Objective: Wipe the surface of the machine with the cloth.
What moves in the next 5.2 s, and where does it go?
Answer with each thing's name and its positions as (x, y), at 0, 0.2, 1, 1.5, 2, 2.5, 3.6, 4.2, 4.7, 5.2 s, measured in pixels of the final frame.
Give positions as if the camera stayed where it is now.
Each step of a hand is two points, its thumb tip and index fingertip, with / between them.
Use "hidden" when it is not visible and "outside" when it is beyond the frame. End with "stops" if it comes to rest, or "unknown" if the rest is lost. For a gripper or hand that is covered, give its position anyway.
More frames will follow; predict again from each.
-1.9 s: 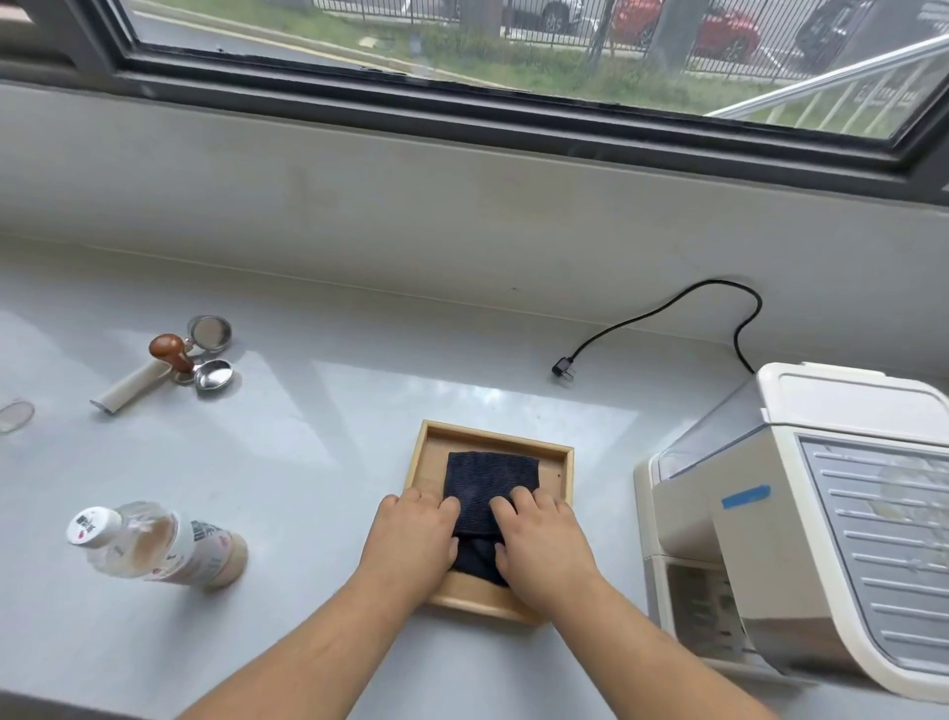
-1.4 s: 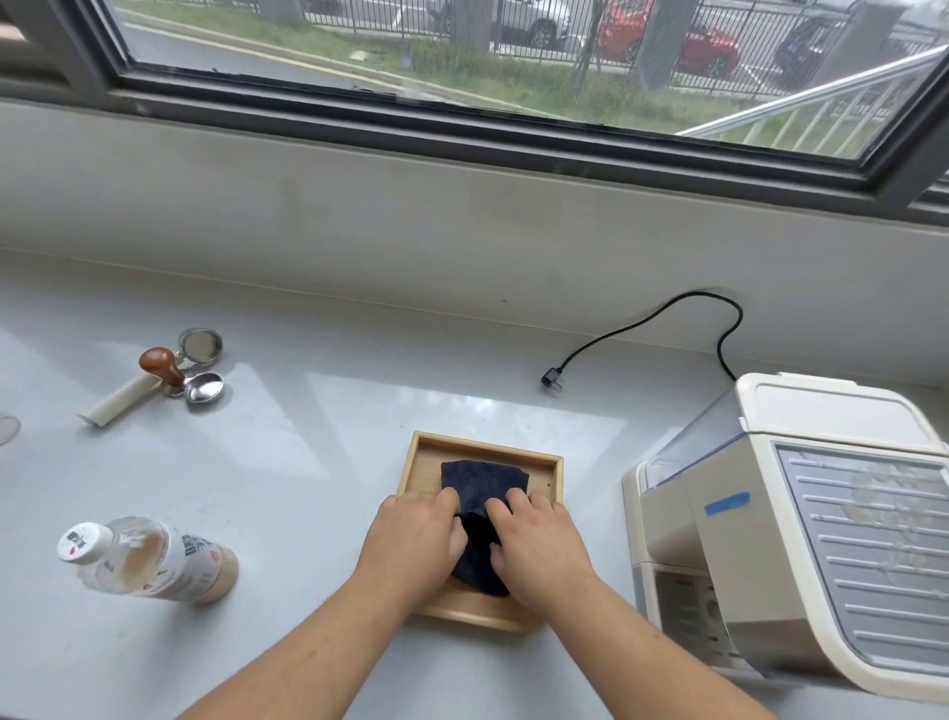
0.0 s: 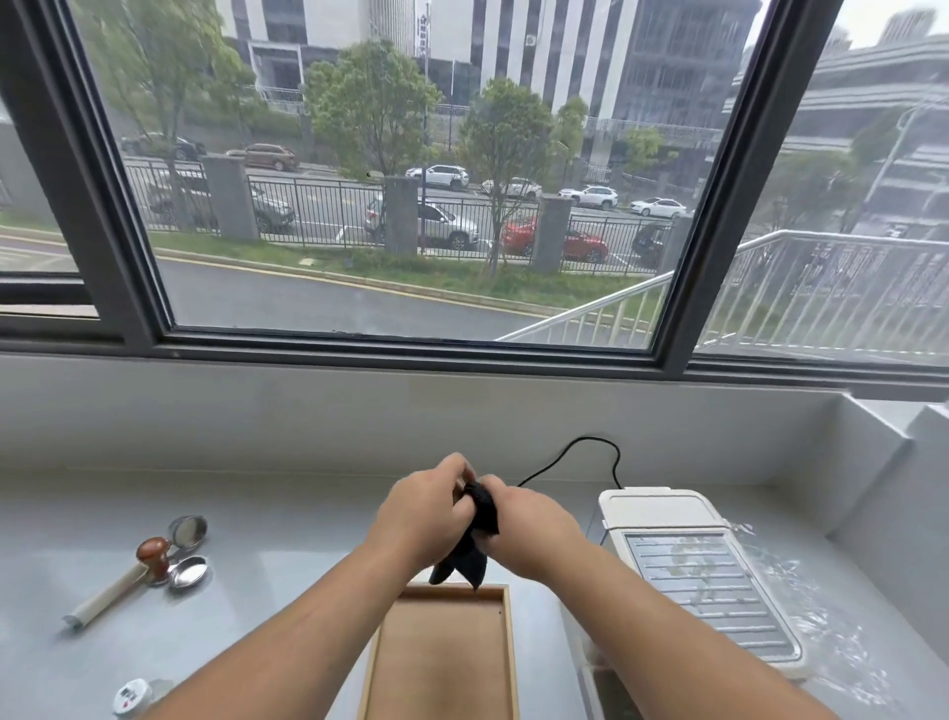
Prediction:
dark navy cloth: (469, 540) (481, 537) (600, 491) (688, 503) (690, 538) (658, 525) (709, 621) (706, 594) (669, 530) (629, 508)
left hand: (458, 500)/(467, 487) (474, 475)/(481, 462) (597, 483)/(583, 435) (668, 500)/(657, 497) (667, 511)/(659, 518) (669, 515)/(646, 492) (722, 533)/(703, 541) (668, 515)/(656, 506) (661, 523)/(653, 508) (638, 504)/(622, 496)
right hand: (479, 525)/(481, 501) (491, 487)/(503, 485) (623, 436)/(624, 422) (727, 462)/(700, 432) (719, 512)/(697, 486) (663, 519)/(648, 501) (730, 622)/(697, 579) (733, 582)/(705, 548) (685, 518)/(666, 487) (633, 513)/(614, 501)

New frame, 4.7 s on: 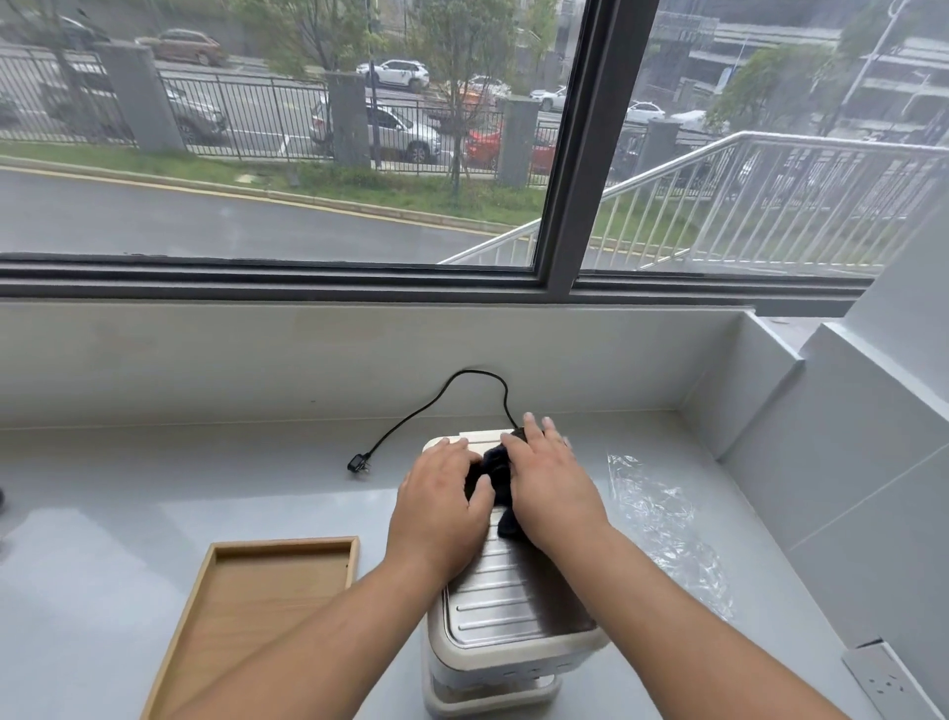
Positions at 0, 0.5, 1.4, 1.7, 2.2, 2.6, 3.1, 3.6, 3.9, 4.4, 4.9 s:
dark navy cloth: (497, 482) (445, 462) (461, 620) (484, 633) (520, 553) (487, 492) (459, 471) (409, 449) (403, 470) (405, 512) (408, 539)
left hand: (479, 477)/(479, 459) (444, 460)/(440, 448) (466, 520)/(455, 536) (501, 530)/(488, 521) (493, 520)/(487, 512) (485, 516)/(474, 476) (474, 489)/(448, 450) (398, 471)/(404, 439) (402, 489)/(402, 469) (401, 535)/(401, 514) (405, 558)/(401, 544)
right hand: (517, 468)/(505, 432) (448, 468)/(436, 453) (457, 582)/(442, 510) (494, 607)/(473, 559) (538, 520)/(519, 495) (502, 471)/(481, 461) (453, 462)/(436, 438) (488, 518)/(484, 486) stops

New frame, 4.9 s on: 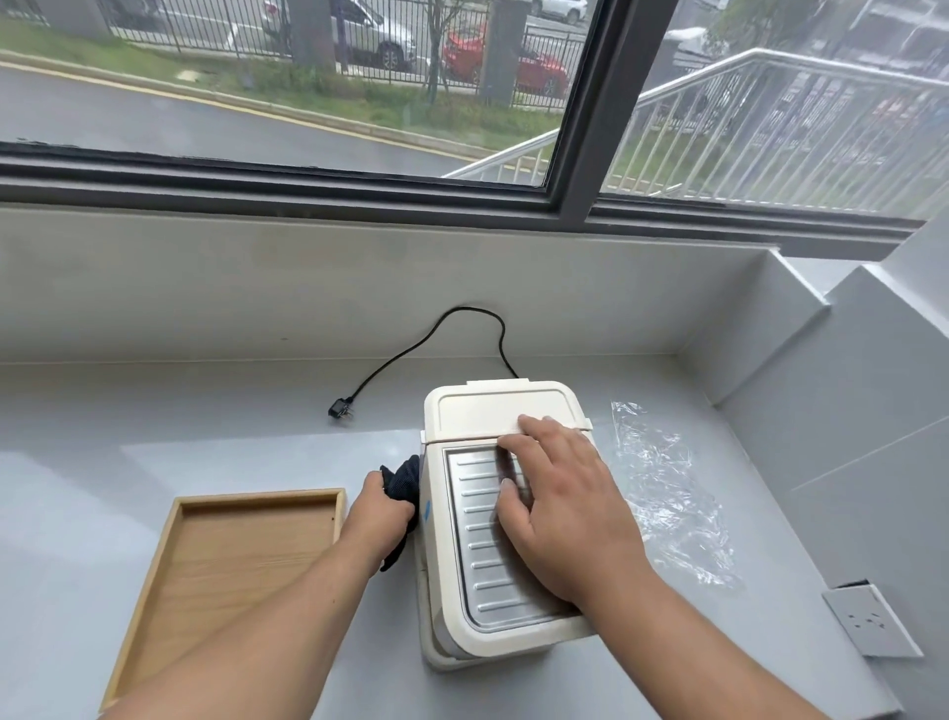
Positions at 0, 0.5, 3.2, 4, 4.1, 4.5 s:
dark navy cloth: (403, 493) (407, 561) (582, 595) (563, 497) (566, 482) (588, 455)
left hand: (401, 513)/(396, 497) (409, 577)/(400, 564) (699, 495)/(656, 433) (583, 458)/(530, 398) stops
right hand: (511, 484)/(503, 447) (513, 484)/(506, 445) (591, 583)/(576, 565) (564, 473)/(547, 470) (566, 459)/(548, 457) (587, 427)/(565, 422)

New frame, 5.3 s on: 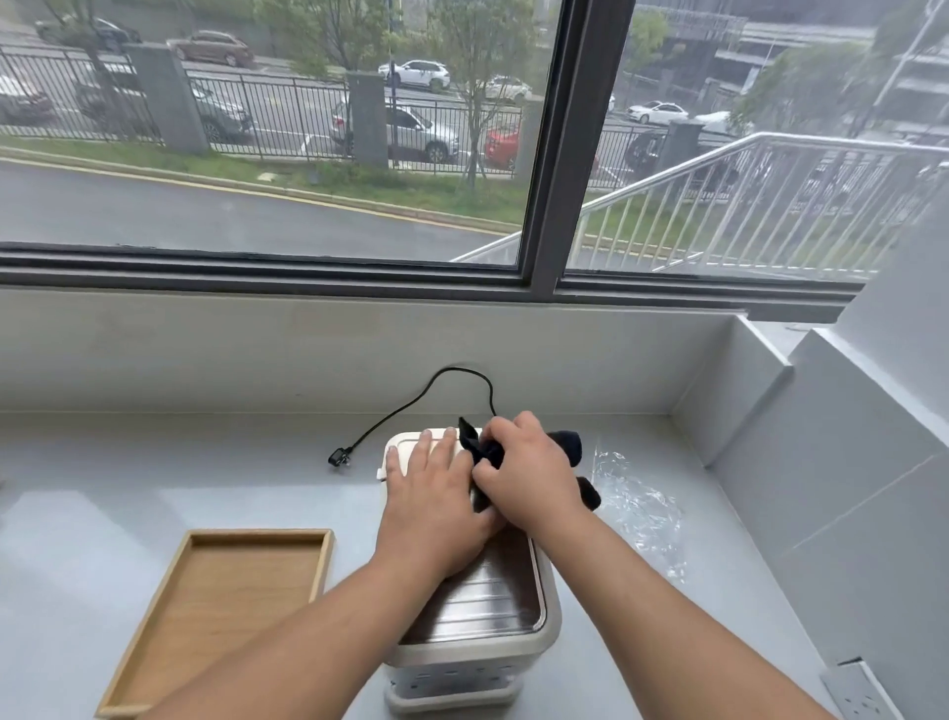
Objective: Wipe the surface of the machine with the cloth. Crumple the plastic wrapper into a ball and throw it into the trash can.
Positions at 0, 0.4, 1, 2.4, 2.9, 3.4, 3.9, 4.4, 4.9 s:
dark navy cloth: (519, 457) (471, 471) (443, 511) (464, 505) stops
left hand: (500, 495)/(470, 449) (462, 496)/(461, 452) (434, 550)/(428, 511) (515, 535)/(523, 436) (595, 526)/(594, 439) (664, 536)/(658, 462) (683, 543)/(674, 476) (672, 550)/(661, 484) (644, 558)/(649, 491)
right hand: (483, 463)/(484, 447) (448, 490)/(441, 478) (419, 534)/(410, 527) (533, 524)/(598, 454) (636, 524)/(686, 463) (691, 543)/(727, 493) (701, 553)/(731, 504) (670, 553)/(692, 503) (644, 573)/(663, 511)

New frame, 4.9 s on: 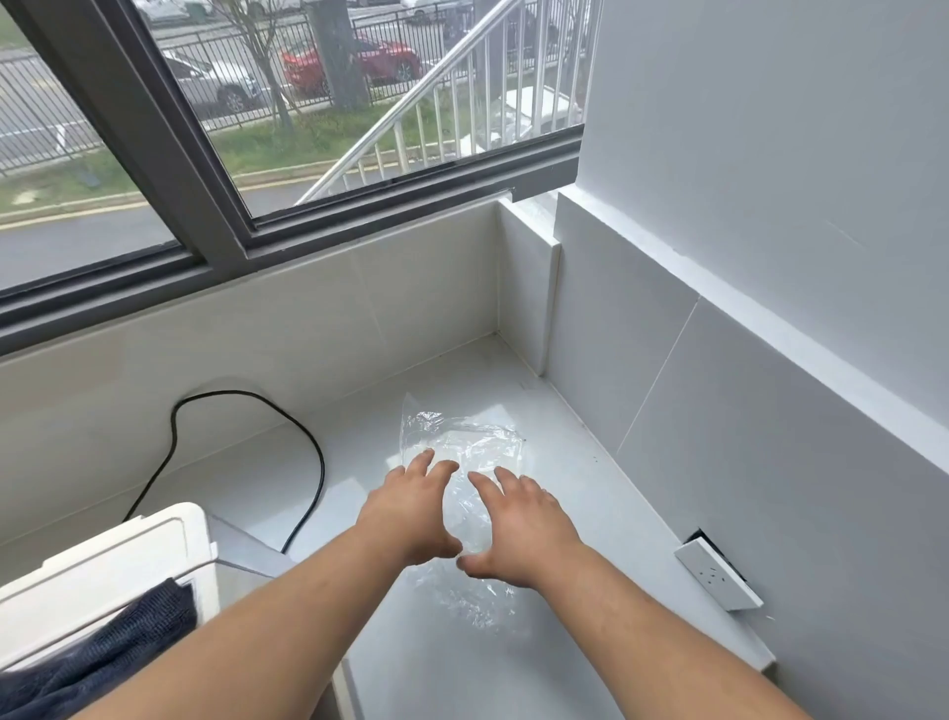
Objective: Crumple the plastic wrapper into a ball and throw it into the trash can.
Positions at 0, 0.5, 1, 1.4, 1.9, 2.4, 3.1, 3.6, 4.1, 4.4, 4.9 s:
clear plastic wrapper: (467, 512) (467, 512) (471, 441) (475, 486) (429, 466) (395, 563) outside outside outside outside outside
left hand: (458, 543)/(453, 455) (463, 549)/(454, 467) (496, 542)/(450, 441) (461, 511)/(435, 484) (391, 522)/(382, 520) outside/(348, 567) outside/(164, 709) outside unknown
right hand: (462, 561)/(475, 470) (487, 550)/(496, 478) (506, 492)/(478, 482) (498, 502)/(477, 485) (429, 475)/(436, 439) (437, 531)/(416, 517) outside/(190, 638) unknown

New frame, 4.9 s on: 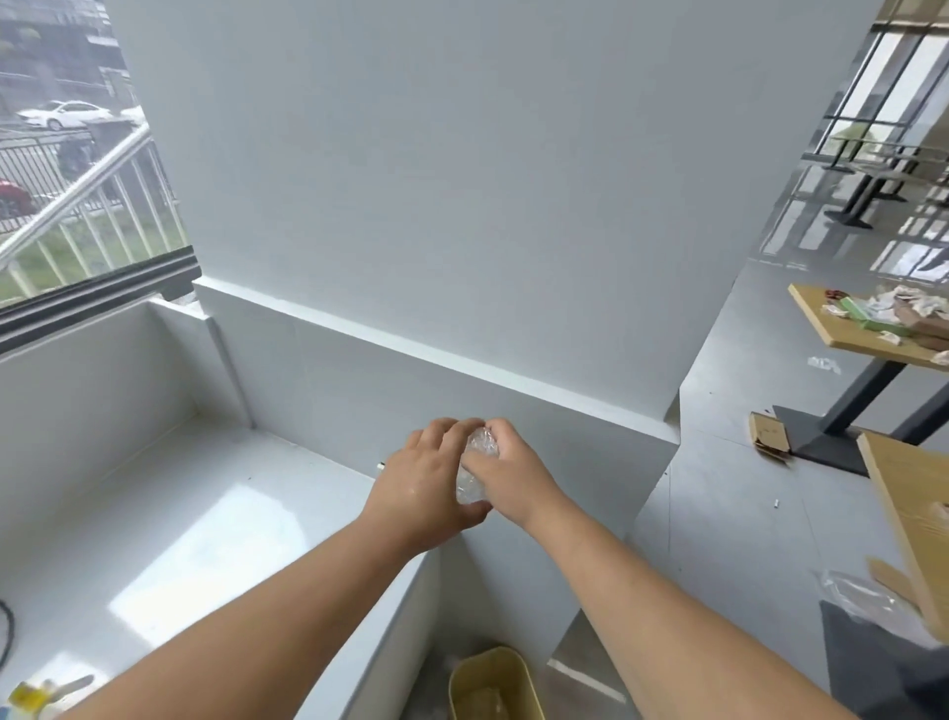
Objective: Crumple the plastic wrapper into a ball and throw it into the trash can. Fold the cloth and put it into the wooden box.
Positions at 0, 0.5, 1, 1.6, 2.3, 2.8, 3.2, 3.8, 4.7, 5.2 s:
clear plastic wrapper: (476, 460) (472, 536) (478, 589) (477, 644) (469, 697) outside stops
left hand: (488, 500)/(480, 417) (469, 565)/(458, 488) (441, 600)/(428, 538) (428, 616)/(417, 560) (429, 612)/(417, 562) (430, 612)/(417, 563) (430, 610)/(416, 563) (428, 612)/(416, 563) (435, 589)/(416, 542) (416, 545)/(386, 485)
right hand: (466, 453)/(464, 435) (466, 541)/(481, 499) (474, 585)/(487, 545) (475, 626)/(481, 588) (463, 677)/(471, 633) (478, 705)/(482, 651) (479, 705)/(484, 652) (472, 685)/(484, 637) (472, 593)/(484, 550) (441, 534)/(457, 481)

